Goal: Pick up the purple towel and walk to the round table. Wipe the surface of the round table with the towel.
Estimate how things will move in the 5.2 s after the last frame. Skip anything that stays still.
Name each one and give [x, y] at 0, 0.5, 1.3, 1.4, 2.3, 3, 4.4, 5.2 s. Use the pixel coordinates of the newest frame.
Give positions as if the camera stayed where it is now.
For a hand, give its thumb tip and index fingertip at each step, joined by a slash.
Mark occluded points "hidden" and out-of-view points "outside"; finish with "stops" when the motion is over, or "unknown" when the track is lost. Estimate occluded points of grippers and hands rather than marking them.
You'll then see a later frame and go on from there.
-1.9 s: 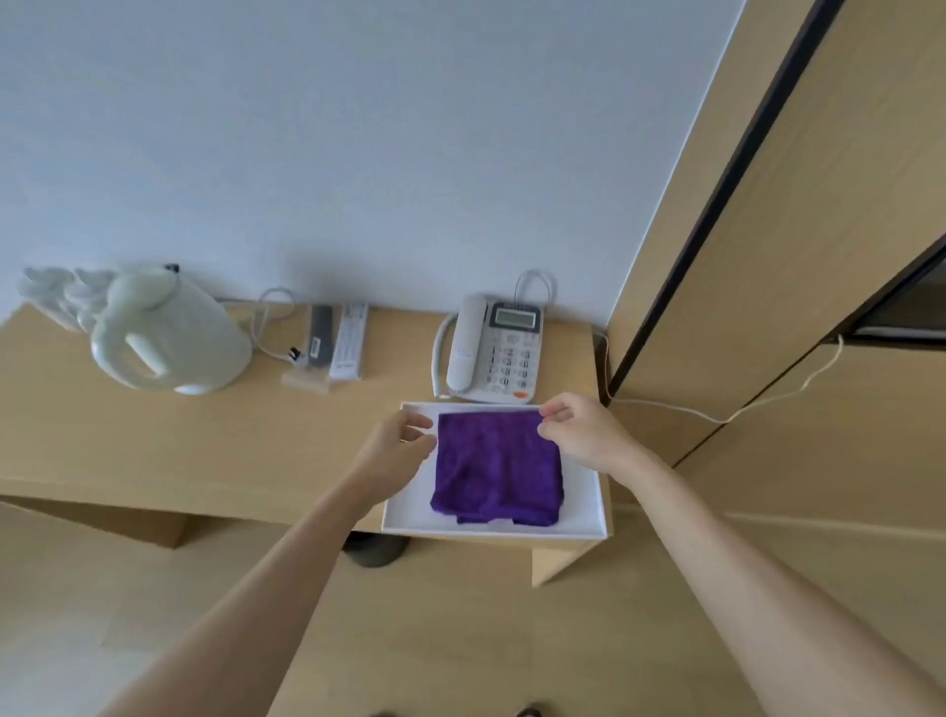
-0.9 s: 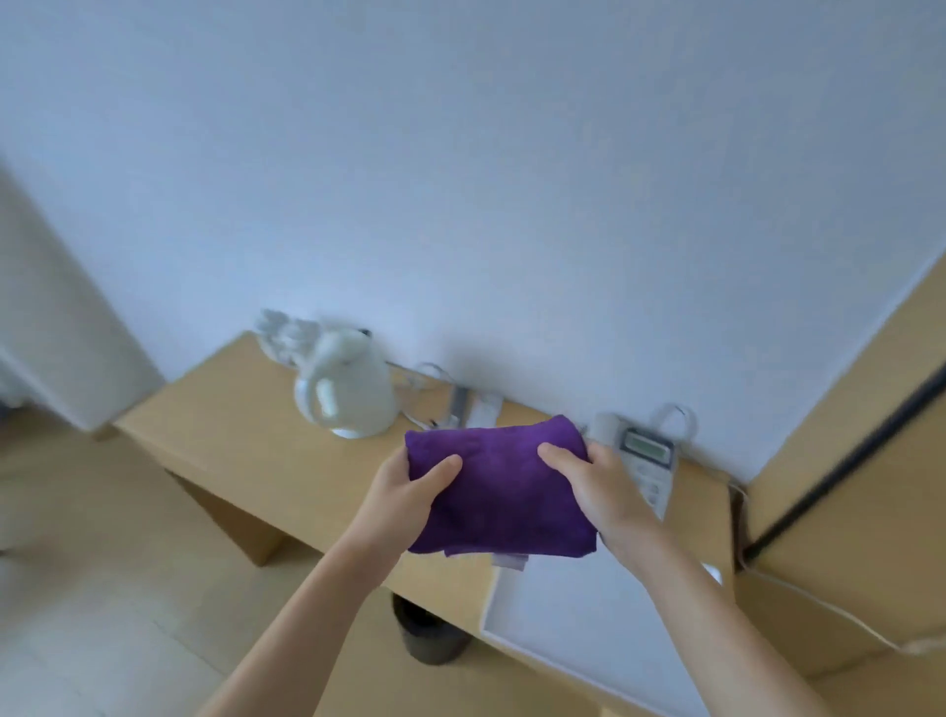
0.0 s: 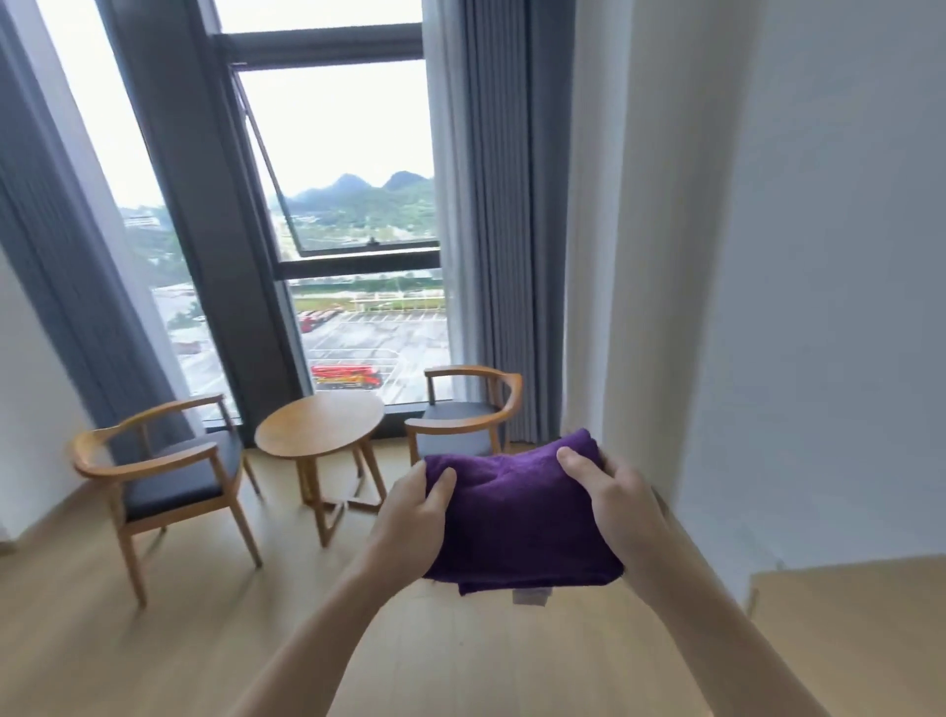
purple towel: [520, 517] [417, 415] [315, 360] [317, 354] [291, 360] [308, 409] [291, 412] [302, 408]
left hand: [447, 467]/[471, 476] [369, 403]/[385, 405] [291, 361]/[299, 361] [296, 357]/[299, 359] [285, 361]/[292, 358] [282, 409]/[283, 408] [278, 427]/[271, 423] [277, 422]/[275, 424]
right hand: [560, 450]/[549, 461] [433, 377]/[428, 381] [318, 332]/[318, 336] [319, 330]/[320, 334] [285, 346]/[292, 355] [314, 405]/[318, 406] [273, 417]/[275, 411] [292, 407]/[294, 399]

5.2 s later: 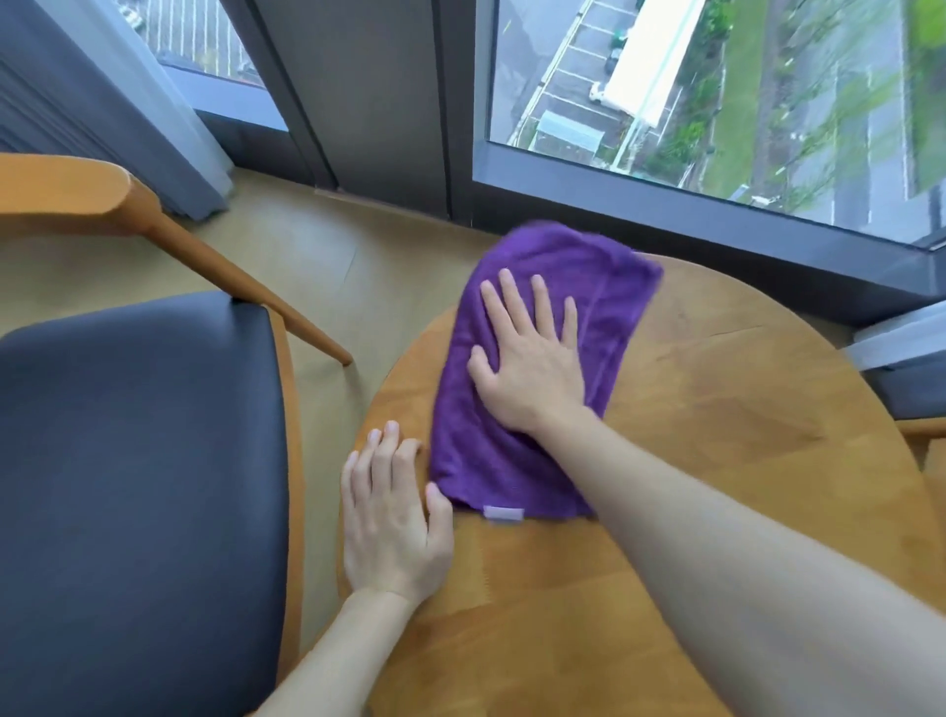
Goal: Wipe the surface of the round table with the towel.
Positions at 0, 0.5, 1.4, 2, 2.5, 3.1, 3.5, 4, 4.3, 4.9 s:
purple towel: [535, 373] [580, 367] [639, 369] [747, 403] [809, 472] [828, 447] [837, 465] [883, 550] [865, 551] [855, 641]
left hand: [429, 481]/[416, 445] [501, 393]/[487, 350] [515, 395]/[493, 357] [613, 399]/[600, 342] [672, 415]/[650, 361] [669, 411]/[651, 351] [671, 408]/[653, 350] [750, 461]/[750, 390] [769, 489]/[764, 422] [775, 492]/[780, 419]
right hand: [484, 347]/[492, 282] [513, 353]/[494, 303] [590, 329]/[604, 260] [710, 379]/[716, 298] [764, 468]/[739, 373] [775, 392]/[796, 327] [782, 422]/[781, 361] [818, 507]/[838, 431] [799, 530]/[828, 452] [792, 598]/[821, 516]

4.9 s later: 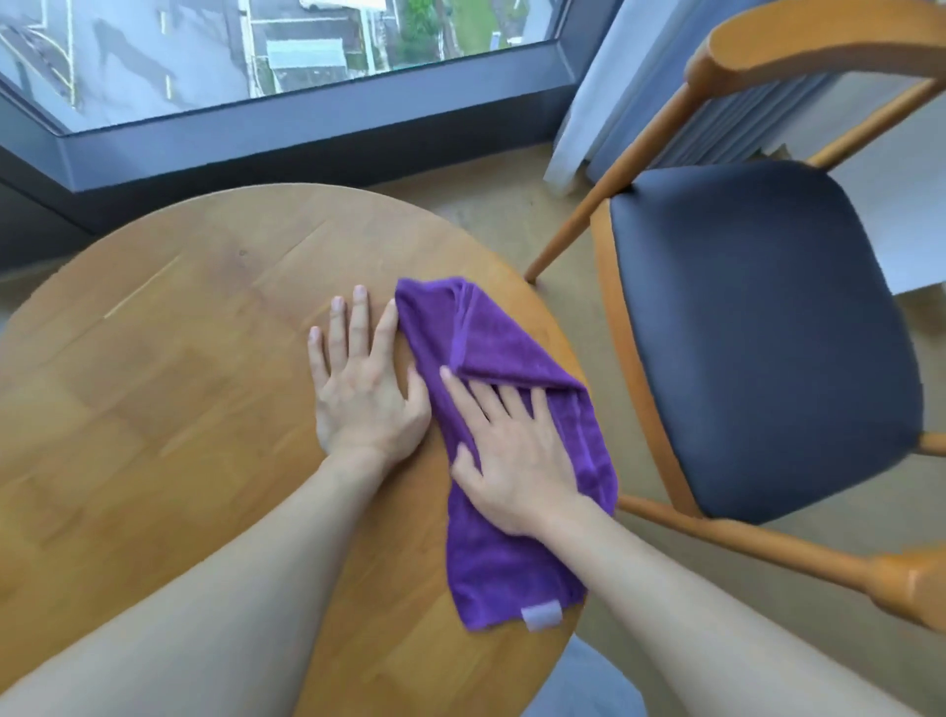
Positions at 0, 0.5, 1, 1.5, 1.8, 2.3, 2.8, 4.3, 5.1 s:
purple towel: [511, 451] [492, 444] [525, 464] [534, 518] [521, 589] [510, 633] [474, 655] [195, 702] [148, 709]
left hand: [409, 369]/[384, 302] [408, 369]/[395, 308] [417, 376]/[398, 312] [449, 504]/[449, 425] [442, 512]/[440, 441] [446, 516]/[447, 438] [380, 697]/[329, 568] outside/[34, 684] [214, 678]/[119, 659]
right hand: [461, 448]/[450, 367] [455, 444]/[446, 370] [475, 450]/[480, 384] [488, 480]/[504, 417] [472, 580]/[488, 506] [458, 628]/[487, 549] [413, 685]/[428, 599] outside/[83, 654] [224, 591]/[172, 532]

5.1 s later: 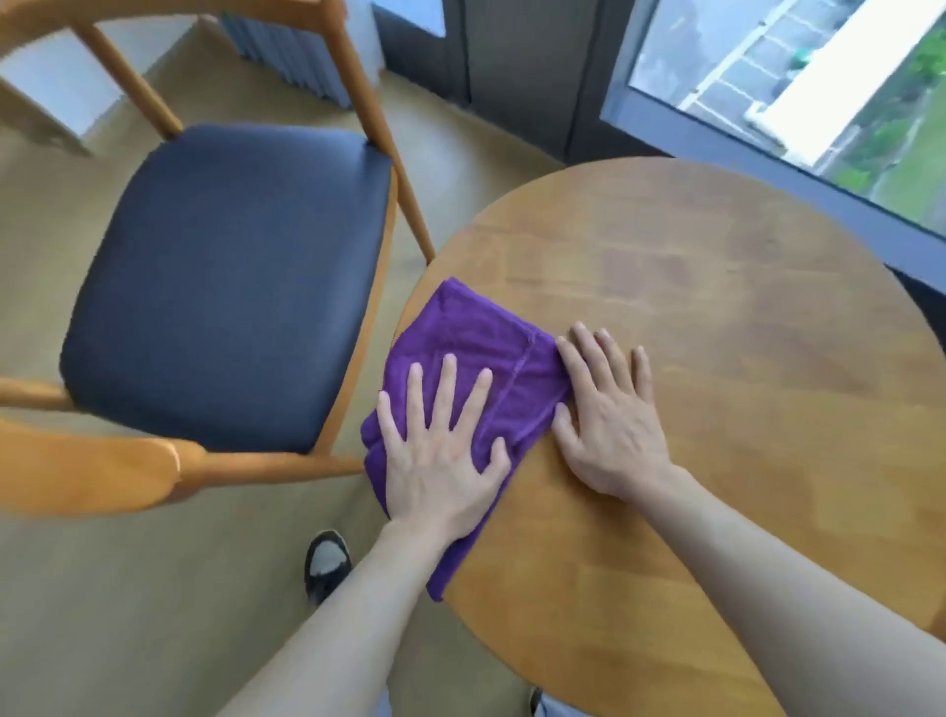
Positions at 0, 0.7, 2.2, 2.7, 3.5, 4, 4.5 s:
purple towel: [458, 414] [455, 343] [480, 287] [432, 361] [503, 345] [587, 249] [529, 358]
left hand: [494, 441]/[479, 373] [479, 314]/[451, 261] [524, 249]/[520, 204] [461, 344]/[449, 292] [566, 353]/[574, 294] [660, 233]/[674, 190] [585, 352]/[569, 277]
right hand: [561, 405]/[566, 343] [552, 375]/[561, 323] [554, 303]/[576, 249] [636, 283]/[662, 227] [636, 290]/[669, 237] [651, 293]/[683, 249] [684, 299]/[704, 257]

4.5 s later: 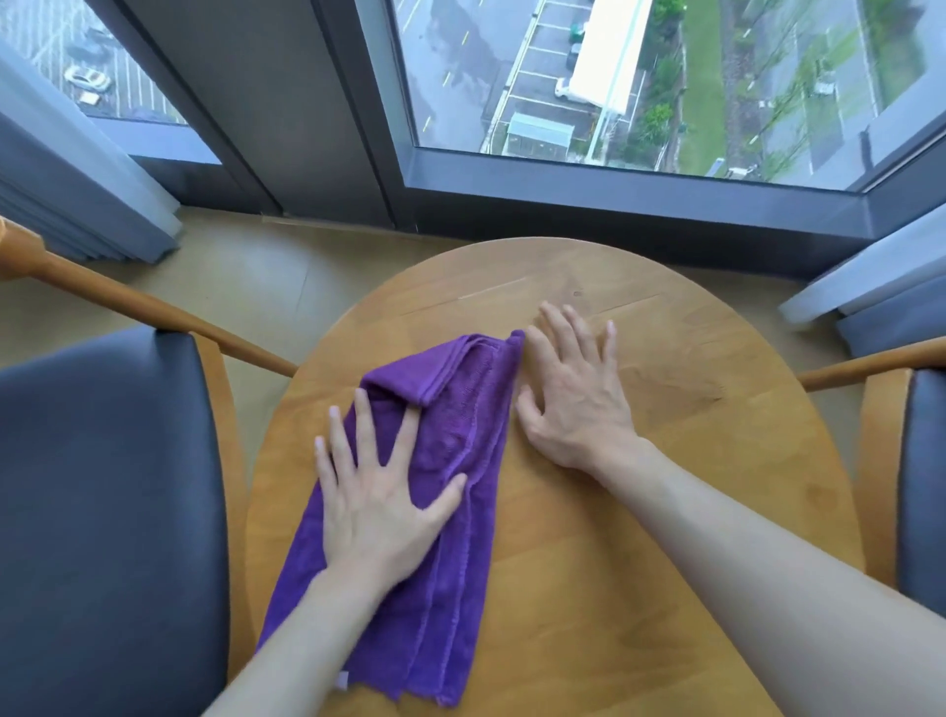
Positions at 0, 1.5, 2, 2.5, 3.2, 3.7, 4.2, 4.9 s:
purple towel: [402, 517] [605, 435] [584, 428] [665, 411] [751, 460] [772, 475] [814, 572] [821, 624]
left hand: [457, 481]/[409, 407] [654, 425]/[632, 355] [506, 454]/[482, 337] [523, 462]/[483, 327] [625, 522]/[623, 363] [629, 522]/[625, 361] [636, 527]/[643, 397] [684, 665]/[707, 504]
right hand: [524, 387]/[527, 330] [658, 386]/[654, 319] [497, 359]/[512, 293] [584, 336]/[592, 274] [670, 393]/[676, 327] [711, 401]/[740, 339] [759, 541]/[780, 464] [760, 594]/[806, 529]

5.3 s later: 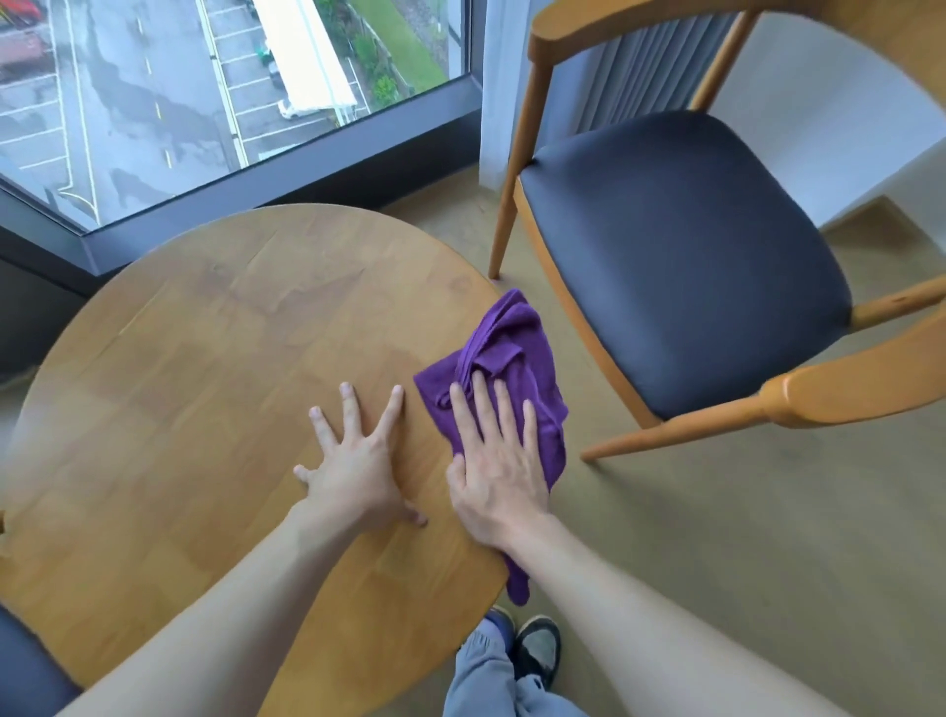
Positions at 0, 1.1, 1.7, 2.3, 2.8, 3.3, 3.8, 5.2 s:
purple towel: [500, 421] [493, 422] [496, 429] [481, 471] [458, 508] [439, 553] [474, 505] [384, 562]
left hand: [431, 515]/[398, 379] [422, 525]/[400, 382] [421, 524]/[397, 382] [402, 554]/[400, 405] [366, 607]/[375, 447] [363, 600]/[373, 446] [366, 608]/[371, 452] [233, 686]/[199, 528]
right hand: [460, 457]/[462, 386] [446, 371]/[472, 319] [459, 382]/[484, 332] [437, 450]/[459, 392] [413, 586]/[422, 514] [380, 607]/[400, 533] [415, 503]/[447, 441] [312, 577]/[344, 506]

